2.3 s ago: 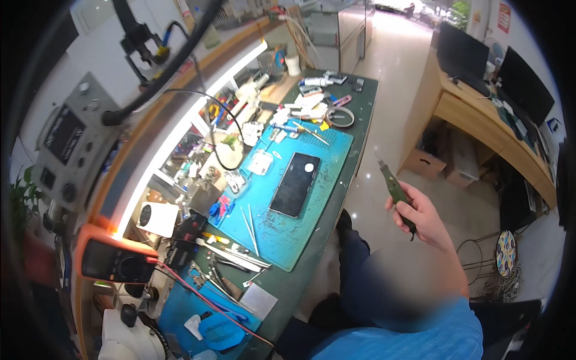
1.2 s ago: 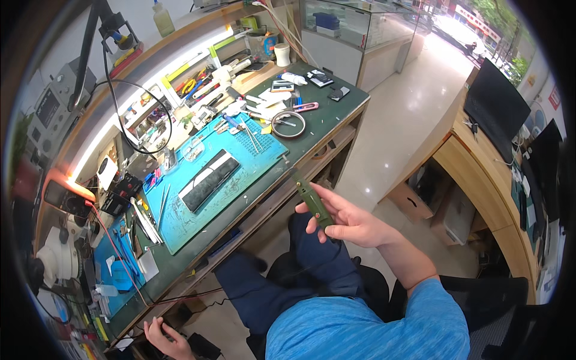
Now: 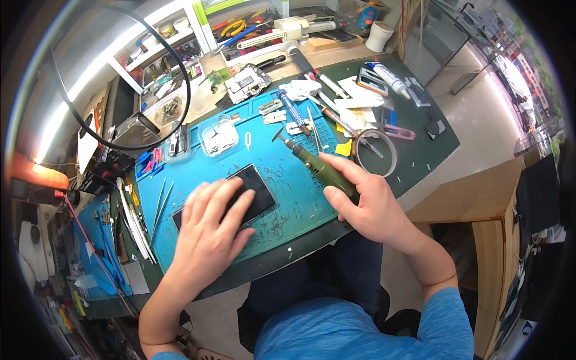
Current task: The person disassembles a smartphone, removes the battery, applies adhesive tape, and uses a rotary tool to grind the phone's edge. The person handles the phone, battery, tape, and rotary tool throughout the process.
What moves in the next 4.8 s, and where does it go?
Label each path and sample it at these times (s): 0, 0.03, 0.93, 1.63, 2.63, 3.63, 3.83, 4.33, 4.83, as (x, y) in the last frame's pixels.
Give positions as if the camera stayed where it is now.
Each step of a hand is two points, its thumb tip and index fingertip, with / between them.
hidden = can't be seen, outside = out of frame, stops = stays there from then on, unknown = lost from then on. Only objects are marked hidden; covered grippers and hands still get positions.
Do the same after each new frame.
green rotary tool: (326, 173) (328, 173) (341, 206) (341, 201) (359, 204) (360, 199) (360, 199) (359, 197) (329, 221)
left hand: (244, 233)/(253, 195) (251, 236)/(261, 198) (239, 235)/(229, 194) (269, 244)/(272, 207) (257, 236)/(238, 178) (254, 238)/(250, 188) (254, 235)/(247, 185) (249, 232)/(254, 175) (281, 267)/(268, 232)
right hand: (329, 195)/(323, 161) (331, 194)/(325, 160) (353, 229)/(340, 197) (345, 224)/(337, 184) (356, 229)/(352, 189) (357, 230)/(356, 184) (357, 229)/(356, 184) (357, 225)/(355, 179) (345, 242)/(330, 210)

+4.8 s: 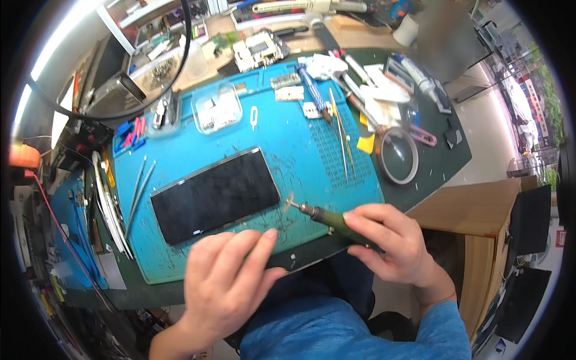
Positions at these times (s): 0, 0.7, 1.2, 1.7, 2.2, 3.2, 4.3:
green rotary tool: (340, 224) (328, 212) stops
left hand: (280, 273)/(270, 233) (353, 256)/(331, 221) (349, 252)/(330, 220) (347, 250)/(330, 219) stops
right hand: (354, 248)/(346, 213) (353, 238)/(338, 205) stops

